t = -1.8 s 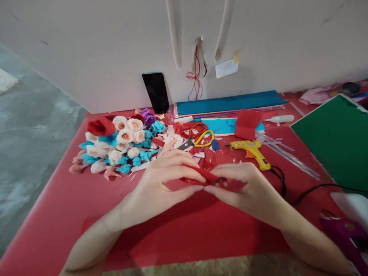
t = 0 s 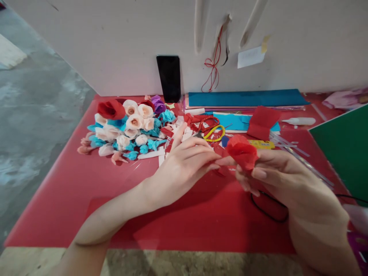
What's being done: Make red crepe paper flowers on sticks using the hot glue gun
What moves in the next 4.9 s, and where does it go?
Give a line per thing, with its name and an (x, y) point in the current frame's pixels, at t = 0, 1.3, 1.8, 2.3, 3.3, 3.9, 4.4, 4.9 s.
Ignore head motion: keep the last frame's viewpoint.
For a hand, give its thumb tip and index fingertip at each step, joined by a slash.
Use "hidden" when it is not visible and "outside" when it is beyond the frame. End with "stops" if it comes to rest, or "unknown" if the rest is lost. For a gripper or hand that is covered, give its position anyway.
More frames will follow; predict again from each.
red crepe paper flower on a stick: (243, 153) (274, 132) (275, 132) (239, 144) (215, 163) (217, 162) (215, 162) (210, 165)
left hand: (215, 164)/(218, 164) (210, 168)/(204, 171) (213, 164)/(212, 166) (209, 148)/(214, 150) (229, 177)/(230, 171) (229, 179)/(232, 175) (231, 181)/(229, 175) (232, 181)/(228, 171)
right hand: (246, 171)/(244, 177) (266, 145)/(253, 144) (268, 144)/(255, 142) (241, 160)/(240, 158) (228, 178)/(221, 173) (228, 177)/(229, 187) (229, 177)/(235, 192) (228, 177)/(221, 173)

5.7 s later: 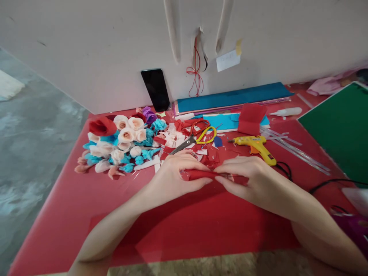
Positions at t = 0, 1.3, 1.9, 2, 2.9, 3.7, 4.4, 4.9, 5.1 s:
red crepe paper flower on a stick: (200, 175) (201, 172) (201, 175) (201, 174) (203, 180) (192, 167) (187, 170) (187, 167) (185, 166)
yellow hot glue gun: (256, 146) (256, 146) (256, 146) (256, 146) (256, 146) (256, 146) (259, 142) (261, 139) (289, 136)
left hand: (210, 178)/(212, 174) (208, 177)/(211, 175) (210, 179)/(211, 175) (210, 179)/(213, 174) (210, 185)/(212, 183) (198, 170)/(201, 167) (194, 173)/(198, 166) (193, 172)/(193, 164) (190, 171)/(190, 164)
right hand: (221, 177)/(214, 177) (222, 176)/(214, 176) (218, 178)/(216, 179) (218, 178)/(218, 180) (223, 182)/(218, 180) (249, 156)/(243, 155) unknown

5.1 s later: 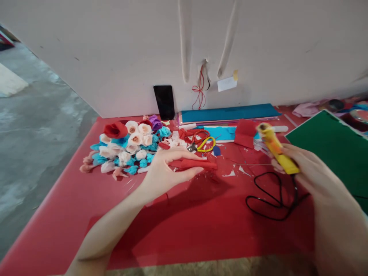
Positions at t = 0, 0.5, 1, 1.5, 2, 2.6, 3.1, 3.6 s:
red crepe paper flower on a stick: (195, 164) (188, 159) (187, 162) stops
yellow hot glue gun: (275, 147) (284, 163) (263, 152) (260, 152) (263, 152) (263, 154) (261, 155) (264, 152)
left hand: (200, 168)/(200, 162) (197, 161)/(198, 156) (194, 162)/(197, 155) (197, 162)/(197, 157) (197, 162)/(197, 157) (199, 163)/(199, 158) stops
right hand: (280, 146)/(273, 152) (253, 177)/(277, 165) (245, 168)/(266, 173) (243, 167)/(272, 181) (240, 168)/(272, 177) (240, 169)/(273, 180) (242, 168)/(275, 181) (242, 167)/(276, 180)

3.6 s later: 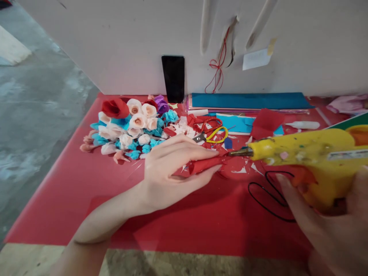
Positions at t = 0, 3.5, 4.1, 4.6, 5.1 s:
red crepe paper flower on a stick: (205, 163) (203, 168) (210, 175) (214, 187) (217, 190)
yellow hot glue gun: (313, 159) (269, 143) (270, 156) stops
left hand: (217, 165)/(223, 157) (210, 170)/(213, 169) (220, 178)/(223, 174) (224, 192)/(230, 189) (231, 197)/(235, 194)
right hand: (273, 174)/(332, 202) (278, 141)/(258, 142) (300, 154)/(297, 148) (240, 186)/(238, 180) (248, 189)/(244, 192)

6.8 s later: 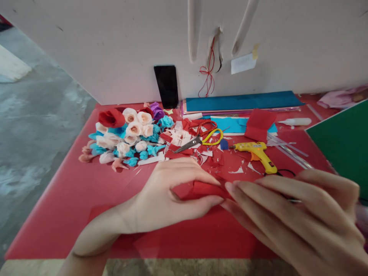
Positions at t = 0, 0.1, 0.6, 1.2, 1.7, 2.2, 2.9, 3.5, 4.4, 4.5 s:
red crepe paper flower on a stick: (206, 189) (204, 188) (206, 189) (245, 163) (226, 167) (265, 149) (251, 149) (248, 150) stops
left hand: (218, 197)/(223, 190) (217, 197)/(222, 186) (218, 198)/(223, 188) (214, 180)/(222, 177) (215, 178)/(216, 183) (204, 168)/(189, 177) (166, 193)/(174, 192) (160, 197)/(165, 194) (154, 198)/(158, 197) (152, 196)/(155, 196)
right hand: (243, 201)/(232, 192) (238, 196)/(232, 185) (228, 197)/(226, 194) (225, 188)/(235, 181) (216, 183)/(224, 177) (236, 174)/(250, 169) (240, 170)/(249, 164) (237, 171)/(247, 163) stops

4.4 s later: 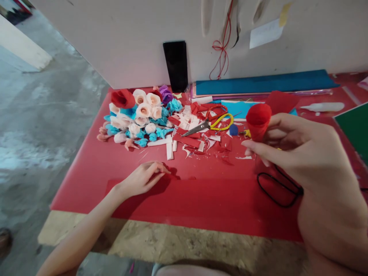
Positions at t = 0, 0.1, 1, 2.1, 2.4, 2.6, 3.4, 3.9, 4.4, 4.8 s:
red crepe paper flower on a stick: (259, 120) (258, 120) (259, 148) (242, 141) (242, 141) (236, 139) (237, 145) (228, 142) stops
red crepe paper petal: (168, 172) (168, 174) (241, 134) (234, 117) (230, 123) (226, 118) (222, 110) (230, 121) (229, 126) (229, 125)
left hand: (161, 173)/(165, 173) (160, 171)/(162, 171) (219, 132)/(218, 133) (224, 129)/(254, 139) (237, 142)/(259, 136) (227, 134)/(249, 135) (219, 124)/(220, 153) (221, 133)/(262, 135) (221, 134)/(259, 132) (224, 136)/(258, 126)
right hand: (244, 142)/(255, 136) (244, 142)/(255, 136) (237, 159)/(246, 153) (222, 155)/(225, 143) (221, 157)/(226, 147) (222, 158)/(224, 146) (229, 154)/(233, 150) (230, 152)/(236, 153) (229, 151)/(234, 145) (231, 150)/(233, 144)

